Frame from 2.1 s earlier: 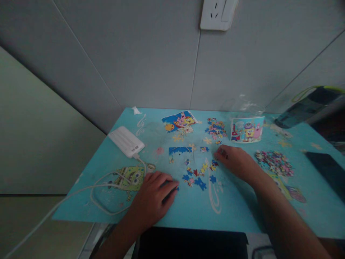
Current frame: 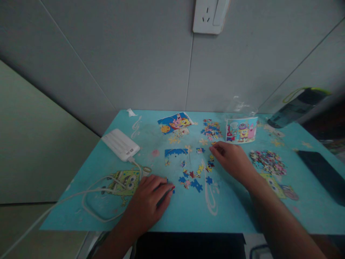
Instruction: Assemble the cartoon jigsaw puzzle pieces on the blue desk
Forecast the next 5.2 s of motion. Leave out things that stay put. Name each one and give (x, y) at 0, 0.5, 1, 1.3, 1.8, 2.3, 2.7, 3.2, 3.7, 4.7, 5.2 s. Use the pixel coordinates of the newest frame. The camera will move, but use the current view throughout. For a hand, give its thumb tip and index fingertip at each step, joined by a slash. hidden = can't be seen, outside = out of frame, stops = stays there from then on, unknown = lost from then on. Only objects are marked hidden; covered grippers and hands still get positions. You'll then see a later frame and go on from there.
mostly blue puzzle piece: (182, 179) (182, 179) (182, 179) (182, 179) (182, 180) (184, 173) (177, 180) (177, 181) (173, 180) (166, 168) (167, 168)
left hand: (169, 193)/(175, 187) (169, 193)/(175, 187) (169, 193)/(175, 186) (169, 193)/(175, 186) (169, 192)/(175, 185) (169, 190)/(174, 182) (173, 192)/(175, 185) (175, 186)/(178, 183) (168, 180)/(172, 179) (165, 172)/(169, 165) (167, 171)/(169, 167)
right hand: (212, 148)/(212, 151) (212, 148)/(213, 151) (212, 148)/(212, 151) (212, 149)/(212, 151) (185, 182)/(181, 181) (183, 175)/(181, 174) (178, 179)/(175, 175) (178, 178)/(181, 183) (177, 177)/(178, 183) (180, 179)/(178, 179) (179, 181)/(176, 183)

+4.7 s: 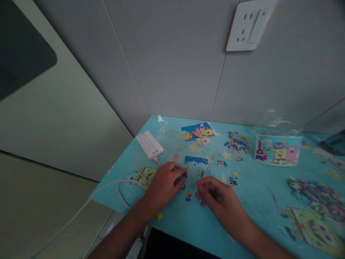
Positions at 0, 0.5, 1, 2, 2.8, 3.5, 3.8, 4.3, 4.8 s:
mostly blue puzzle piece: (185, 175) (186, 175) (186, 174) (184, 174) (184, 173) (184, 173) (185, 172) (185, 177) (186, 182)
yellow and blue puzzle piece: (183, 187) (183, 187) (183, 187) (181, 189) (183, 191) (185, 192) (184, 194) (185, 193) (191, 180)
left hand: (184, 178)/(188, 172) (185, 177)/(188, 174) (182, 176)/(189, 173) (182, 175)/(187, 170) (180, 174)/(187, 169) (184, 176)/(185, 173) (184, 175)/(185, 173) (183, 176)/(184, 174) (184, 182)/(184, 183)
right hand: (198, 188)/(196, 188) (197, 190)/(194, 192) (196, 192)/(191, 193) (187, 193)/(185, 190) (187, 193)/(184, 189) (188, 195)/(186, 192) (188, 195)/(186, 193) (188, 195)/(184, 191) (195, 181)/(194, 183)

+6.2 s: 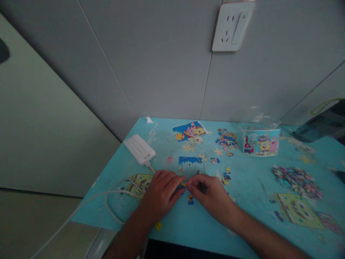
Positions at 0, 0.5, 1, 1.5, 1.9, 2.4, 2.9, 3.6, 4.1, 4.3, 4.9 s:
yellow and blue puzzle piece: (184, 184) (180, 177) stops
left hand: (183, 189)/(186, 180) (179, 182)/(180, 173) (174, 179)/(177, 169) (178, 183)/(180, 172) unknown
right hand: (189, 185)/(187, 190) (222, 156)/(218, 153) (239, 152)/(231, 150) (237, 168)/(234, 171) (231, 171)/(227, 176) (218, 181)/(213, 185) (217, 181)/(211, 187) (219, 182)/(212, 185) (220, 180)/(213, 183) stops

